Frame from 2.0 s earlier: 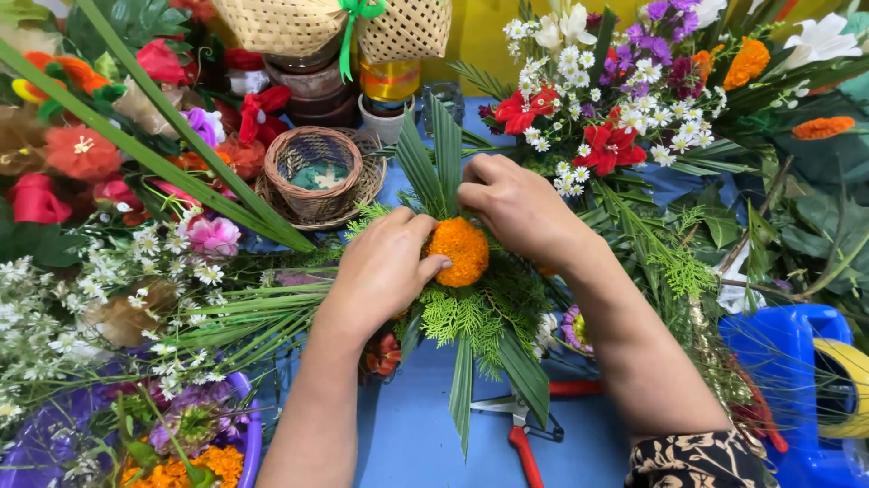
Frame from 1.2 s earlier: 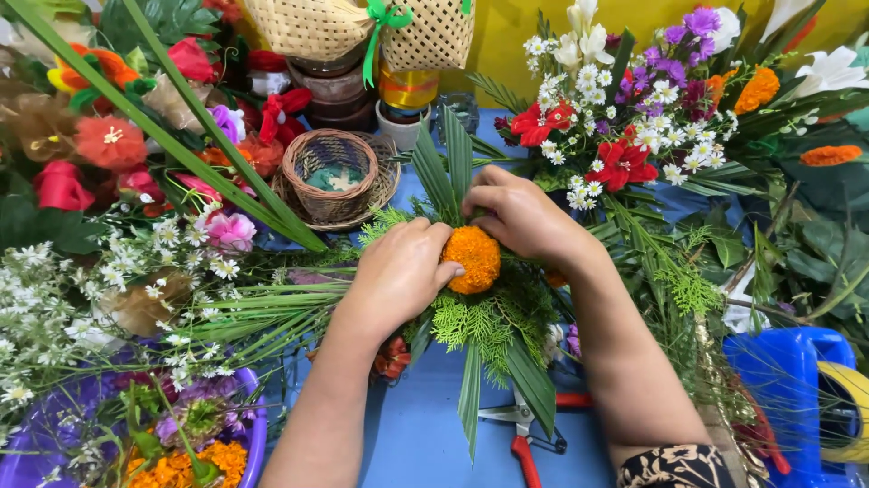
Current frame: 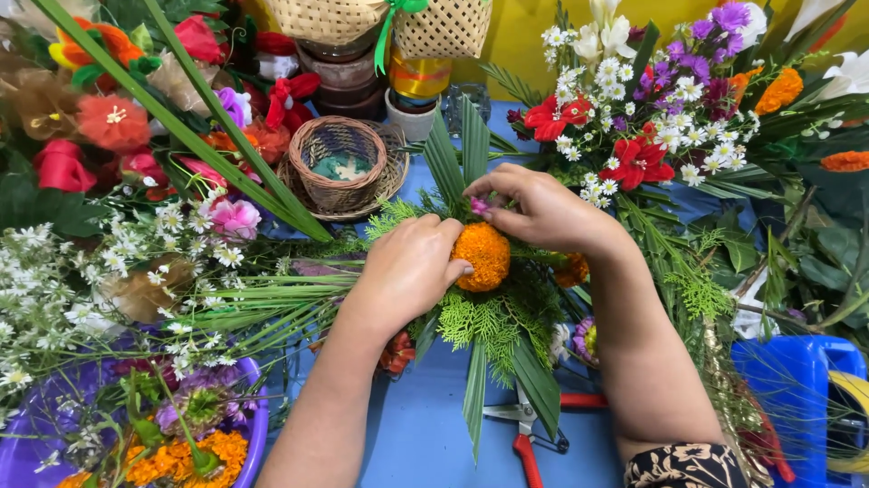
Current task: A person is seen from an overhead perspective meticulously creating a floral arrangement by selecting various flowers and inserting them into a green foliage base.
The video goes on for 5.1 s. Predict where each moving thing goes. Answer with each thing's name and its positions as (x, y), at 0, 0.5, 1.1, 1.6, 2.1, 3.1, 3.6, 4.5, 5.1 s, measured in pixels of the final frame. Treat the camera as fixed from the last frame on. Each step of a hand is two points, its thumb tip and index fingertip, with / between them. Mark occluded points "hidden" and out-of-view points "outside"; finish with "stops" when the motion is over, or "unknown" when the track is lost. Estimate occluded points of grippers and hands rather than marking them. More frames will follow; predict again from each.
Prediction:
small pink flower: (478, 206) (461, 200) (467, 197) (471, 199) (465, 203) (465, 200) (467, 199) (475, 205) (475, 205)
left hand: (461, 266)/(454, 236) (461, 266)/(453, 237) (463, 265)/(461, 229) (460, 272)/(458, 245) (461, 272)/(458, 247) (462, 271)/(463, 238) (462, 270)/(463, 236) (462, 254)/(466, 212) (470, 199)/(489, 165)
right hand: (484, 216)/(469, 196) (470, 213)/(470, 190) (472, 199)/(459, 186) (488, 216)/(470, 189) (492, 215)/(466, 185) (483, 217)/(473, 189) (484, 215)/(478, 197) (543, 183)/(532, 180) (542, 292)/(535, 274)

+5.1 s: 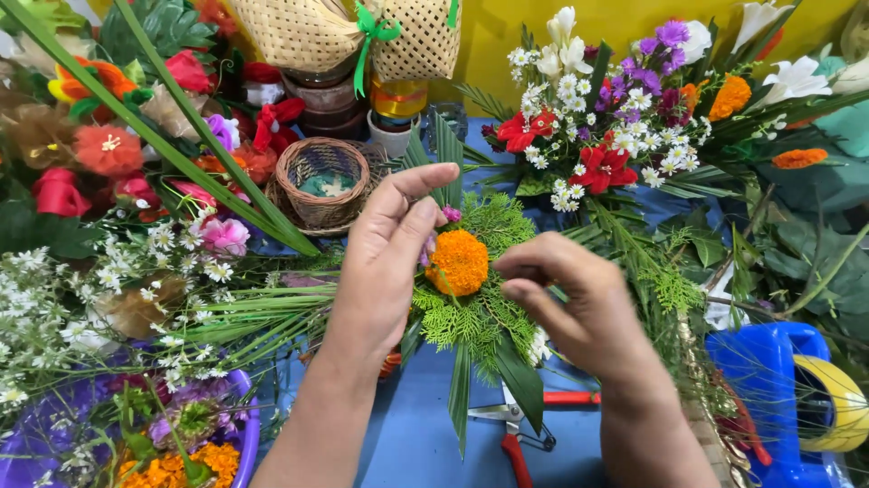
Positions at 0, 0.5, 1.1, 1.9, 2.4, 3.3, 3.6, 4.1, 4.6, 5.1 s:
round purple flower: (428, 249) (496, 260) (489, 241) (502, 278) (481, 331) (505, 326) (503, 316) (488, 316) (478, 320) (491, 312)
left hand: (435, 204)/(450, 174) (487, 237)/(517, 215) (475, 239)/(488, 219) (454, 262)/(466, 244) (434, 272)/(439, 251) (444, 276)/(444, 255) stops
right hand: (506, 286)/(499, 271) (487, 286)/(488, 277) (532, 251)/(526, 252) (505, 282)/(497, 278) (497, 317)/(482, 303) (512, 325)/(496, 313) (506, 319)/(494, 305) (496, 315)/(483, 303) (487, 318)/(474, 307) (494, 313)/(475, 303)

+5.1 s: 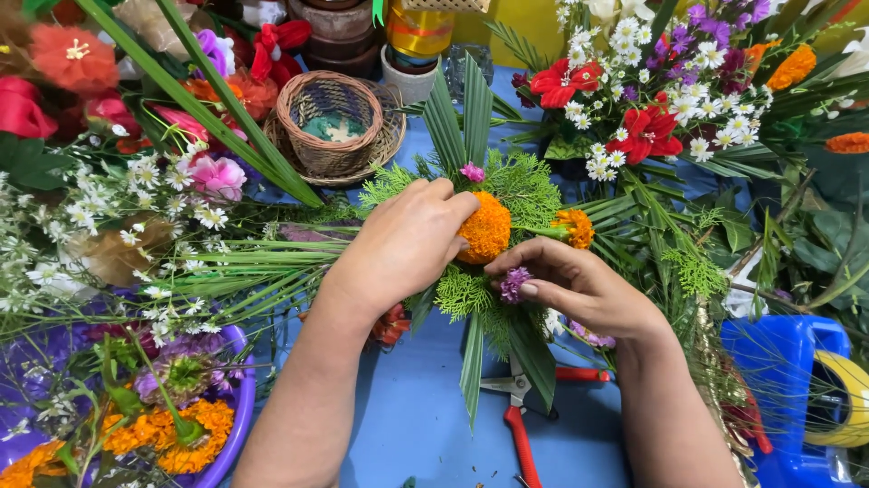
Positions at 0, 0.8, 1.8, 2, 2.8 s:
round purple flower: (516, 285) (546, 266) (506, 283) stops
right hand: (520, 286)/(499, 274) (531, 276)/(526, 259) (505, 273)/(502, 269) (505, 268)/(503, 265) (521, 265)/(501, 266)

